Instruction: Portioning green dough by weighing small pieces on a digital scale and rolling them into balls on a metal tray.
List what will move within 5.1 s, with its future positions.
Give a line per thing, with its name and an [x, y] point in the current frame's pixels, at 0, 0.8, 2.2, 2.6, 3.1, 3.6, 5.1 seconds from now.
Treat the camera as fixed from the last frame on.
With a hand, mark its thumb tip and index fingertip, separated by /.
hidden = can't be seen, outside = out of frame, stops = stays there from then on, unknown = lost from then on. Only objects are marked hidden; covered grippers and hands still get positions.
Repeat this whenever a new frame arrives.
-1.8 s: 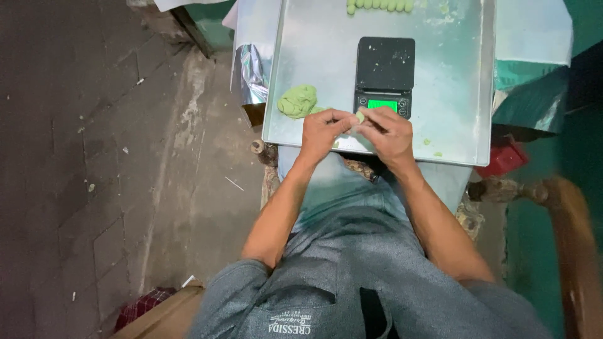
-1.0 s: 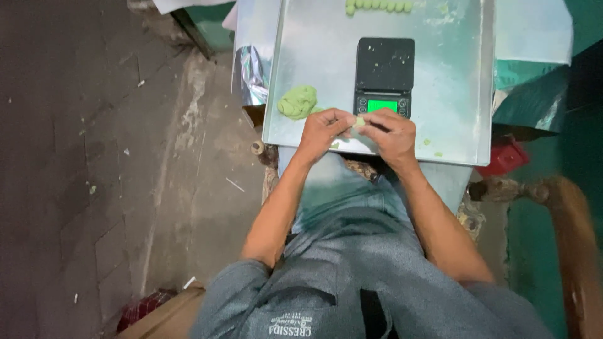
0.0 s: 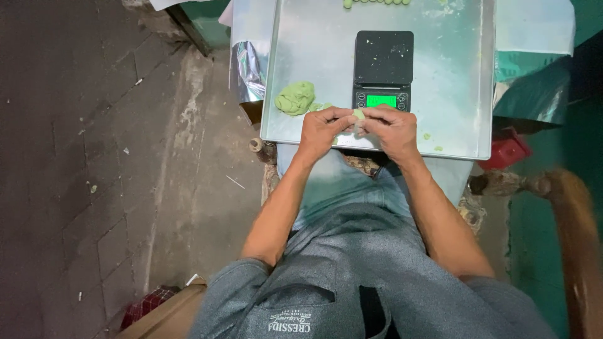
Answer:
small green dough ball: [358, 115] [357, 122] [374, 111] [381, 107] stops
left hand: [354, 118]/[354, 111] [361, 128]/[359, 129] [310, 99]/[317, 101] stops
right hand: [356, 124]/[361, 111] [353, 126]/[356, 113] [377, 109]/[373, 109] [376, 112]/[380, 101] [380, 105]/[376, 108] [377, 111]/[377, 104] [384, 106]/[384, 99]

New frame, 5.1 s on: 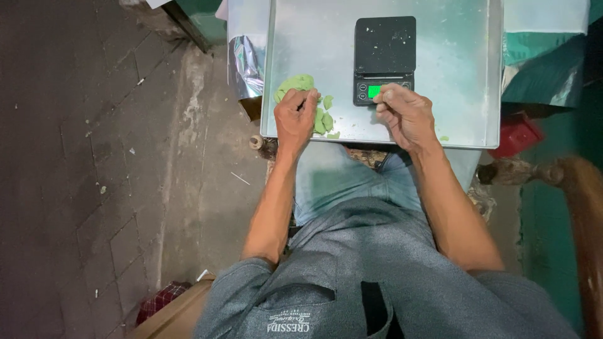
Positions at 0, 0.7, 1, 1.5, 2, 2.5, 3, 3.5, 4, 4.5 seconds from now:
small green dough ball: [383, 97] [390, 96] [388, 97] [378, 99] [380, 97] [386, 97] [353, 103] [341, 107] [336, 112] [342, 108]
left hand: [312, 93]/[318, 95] [312, 92]/[318, 94] [311, 92]/[319, 94] [309, 91]/[314, 90] [309, 91]/[314, 89] [311, 92]/[315, 90] [338, 109]/[339, 92] [337, 110]/[338, 101] [333, 109]/[335, 114] [337, 110]/[338, 103]
right hand: [386, 96]/[386, 89] [397, 85]/[382, 97] [382, 99]/[384, 97] [380, 101]/[381, 91] [383, 101]/[386, 83] [391, 90]/[382, 80] [350, 112]/[359, 89] [345, 110]/[347, 100] [339, 119]/[341, 100] [344, 111]/[346, 102]

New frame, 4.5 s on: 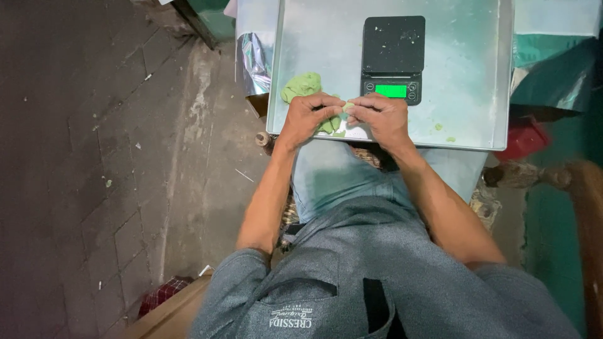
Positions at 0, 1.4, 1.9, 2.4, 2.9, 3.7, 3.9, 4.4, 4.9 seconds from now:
small green dough ball: [348, 106] [337, 111] [340, 116] [341, 116] [341, 118] [364, 94] stops
left hand: [342, 108]/[343, 101] [346, 119]/[339, 123] [342, 120]/[347, 118] [341, 124]/[345, 119] [347, 129]/[349, 119] [316, 83]/[320, 106] [321, 86]/[323, 107] stops
right hand: [349, 109]/[352, 100] [337, 116]/[333, 104] [336, 119]/[332, 105] [334, 122]/[332, 109] [333, 122]/[330, 109] [365, 91]/[360, 92] [364, 96]/[361, 83] [361, 101]/[363, 86] [365, 95]/[361, 85]

